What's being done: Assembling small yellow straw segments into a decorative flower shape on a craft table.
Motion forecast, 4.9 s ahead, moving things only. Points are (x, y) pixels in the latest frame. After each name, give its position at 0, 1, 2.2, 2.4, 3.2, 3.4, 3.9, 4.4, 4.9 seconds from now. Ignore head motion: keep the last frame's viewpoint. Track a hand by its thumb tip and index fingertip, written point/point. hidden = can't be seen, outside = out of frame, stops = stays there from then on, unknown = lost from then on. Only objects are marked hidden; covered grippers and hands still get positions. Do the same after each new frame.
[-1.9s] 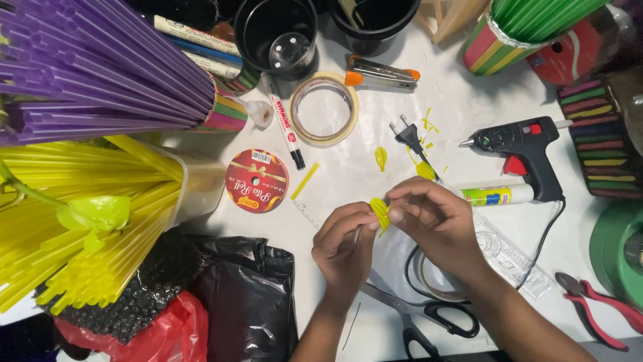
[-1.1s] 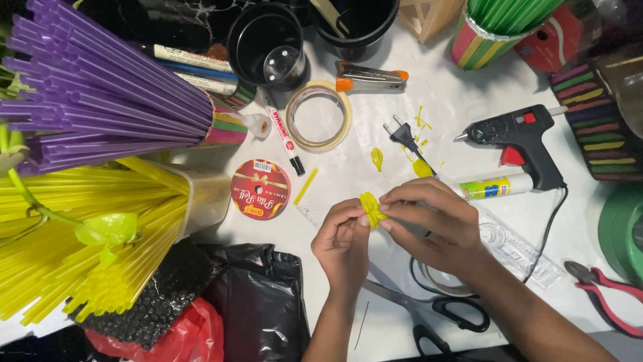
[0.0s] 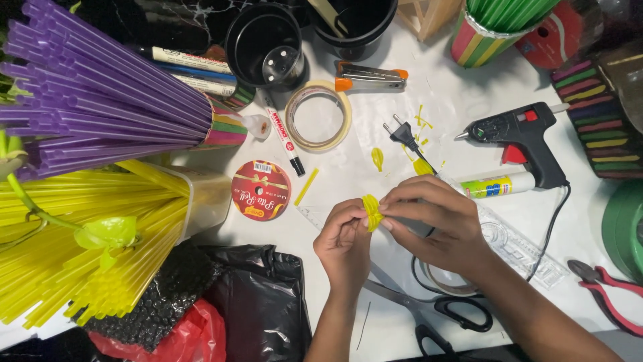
right hand: (382, 217)/(377, 212) (395, 210)/(389, 211) (389, 220)/(385, 221) (389, 219)/(385, 221) (389, 223)/(386, 226) (390, 221)/(387, 225) (390, 220)/(386, 226) (388, 220)/(384, 226) (386, 223)/(385, 221)

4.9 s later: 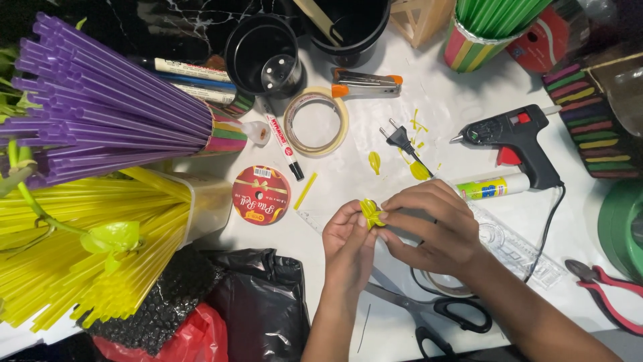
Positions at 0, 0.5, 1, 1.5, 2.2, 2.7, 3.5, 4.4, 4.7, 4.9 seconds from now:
yellow straw flower: (371, 213) (372, 214) (373, 213) (375, 215) (373, 213) (372, 204) (352, 192) (377, 193) (365, 189) (362, 189)
yellow straw petal: (419, 171) (419, 171) (419, 171) (419, 171) (419, 171) (419, 171) (413, 178) (413, 176) (398, 188) (376, 205)
left hand: (363, 216)/(366, 206) (364, 216)/(365, 206) (365, 217)/(366, 209) (375, 220)/(372, 212) (370, 217)/(366, 214) (370, 214)/(363, 209) (351, 209)/(345, 202) (369, 205)/(365, 203) (359, 209)/(357, 203) (366, 216)/(362, 208)
right hand: (380, 222)/(378, 220) (383, 215)/(377, 220) (386, 213)/(380, 217) (387, 217)/(381, 220) (387, 221)/(381, 219) (402, 203)/(394, 199) (412, 185)/(422, 168) (412, 190)/(413, 179) (401, 203)/(405, 194) (382, 220)/(388, 213)

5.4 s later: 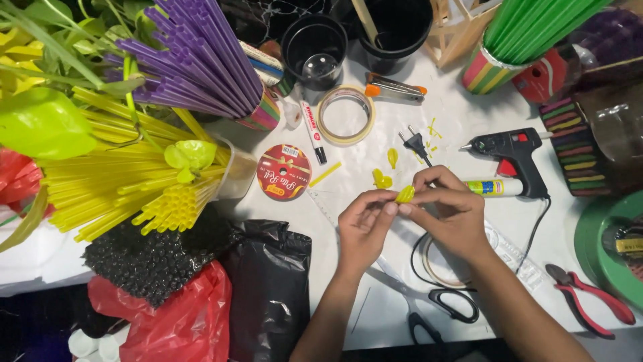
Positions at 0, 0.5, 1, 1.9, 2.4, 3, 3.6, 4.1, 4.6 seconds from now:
yellow straw petal: (405, 194) (401, 194) (417, 211) (424, 214) (434, 226) (428, 216) (432, 230) (435, 233) (431, 228)
clear plastic stencil ruler: (500, 246) (459, 210) (430, 207) (420, 207) (454, 220) (420, 208) (457, 261) (427, 218) (421, 218)
left hand: (392, 204)/(393, 196) (388, 200)/(393, 200) (408, 214)/(410, 210) (414, 216)/(418, 217) (416, 226)/(424, 230) (414, 226)/(412, 224) (422, 226)/(427, 230) (423, 235)/(424, 233) (420, 234)/(419, 230)
right hand: (399, 207)/(405, 204) (453, 223)/(477, 202) (446, 226)/(431, 199) (424, 221)/(423, 205) (463, 208)/(450, 239) (424, 226)/(416, 221) (439, 221)/(443, 254) (437, 228)/(428, 212) (456, 220)/(420, 209)

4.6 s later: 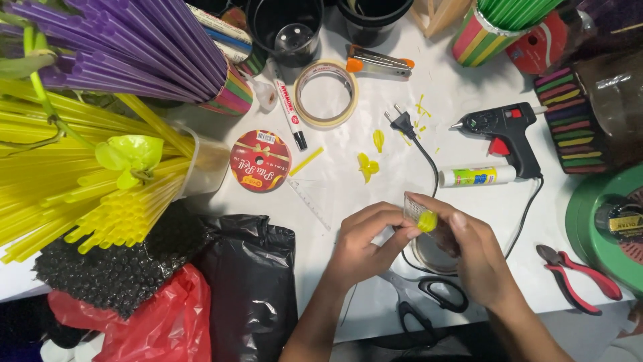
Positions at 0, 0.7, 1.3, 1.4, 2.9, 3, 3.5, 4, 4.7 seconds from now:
yellow straw petal: (427, 221) (420, 218) (428, 232) (430, 232) (432, 234) (433, 230) (420, 235) (422, 228) (424, 224)
clear plastic stencil ruler: (415, 209) (413, 217) (464, 282) (465, 285) (464, 292) (458, 294) (417, 221) stops
left hand: (415, 229)/(414, 225) (409, 227)/(411, 225) (411, 228)/(417, 236) (414, 232)/(415, 237) (416, 237)/(411, 245) (417, 235)/(413, 242) (412, 236)/(407, 235) (413, 235)/(413, 235) (416, 231)/(412, 233)
right hand: (454, 211)/(413, 198) (419, 226)/(416, 232) (432, 223)/(436, 258) (435, 221)/(438, 261) (434, 223)/(434, 265) (438, 220)/(430, 266) (442, 220)/(419, 248) (431, 223)/(411, 244) (427, 228)/(436, 244)

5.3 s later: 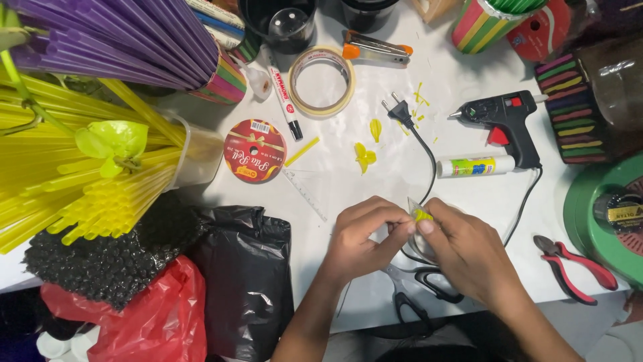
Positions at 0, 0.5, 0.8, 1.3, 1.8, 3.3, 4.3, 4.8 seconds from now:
yellow straw petal: (422, 215) (415, 211) (457, 216) (425, 208) (422, 215) (439, 219) (433, 214) (430, 212)
clear plastic stencil ruler: (415, 209) (441, 225) (460, 236) (420, 203) (414, 211) (473, 213) stops
left hand: (410, 221)/(409, 223) (410, 220)/(412, 223) (412, 223)/(406, 225) (423, 226)/(422, 223) (415, 224)/(418, 223) (420, 227)/(420, 223) (425, 221)/(424, 213) (419, 220)/(419, 215)
right hand: (422, 220)/(436, 239) (424, 213)/(426, 245) (477, 224)/(454, 246) (430, 211)/(439, 238) (427, 218)/(431, 245) (436, 226)/(440, 194) (442, 212)/(448, 186) (445, 215)/(448, 188)

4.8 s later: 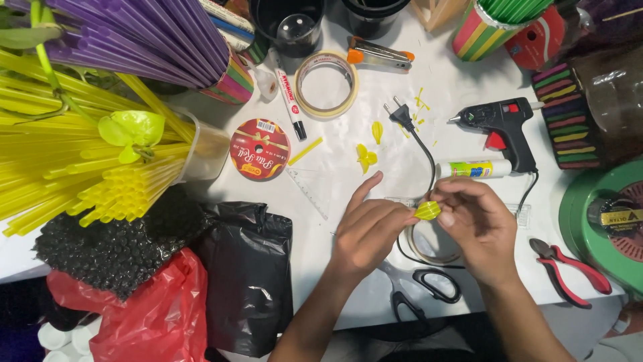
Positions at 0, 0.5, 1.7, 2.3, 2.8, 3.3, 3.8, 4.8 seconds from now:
yellow straw petal: (427, 210) (426, 217) (422, 211) (409, 201) (414, 205) (411, 199) (410, 207) (426, 225)
clear plastic stencil ruler: (468, 212) (468, 212) (468, 212) (468, 212) (468, 212) (468, 212) (431, 204) (413, 223)
left hand: (416, 216)/(416, 212) (418, 225)/(418, 223) (414, 213)/(416, 212) (402, 205)/(403, 205) (409, 208)/(409, 207) (403, 205)/(404, 203) (401, 217)/(400, 216) (417, 232)/(407, 231)
right hand: (442, 214)/(446, 188) (434, 221)/(434, 216) (422, 211)/(428, 216) (407, 204)/(411, 210) (415, 208)/(416, 202) (416, 211)/(422, 182) (420, 215)/(423, 185) (421, 228)/(417, 259)

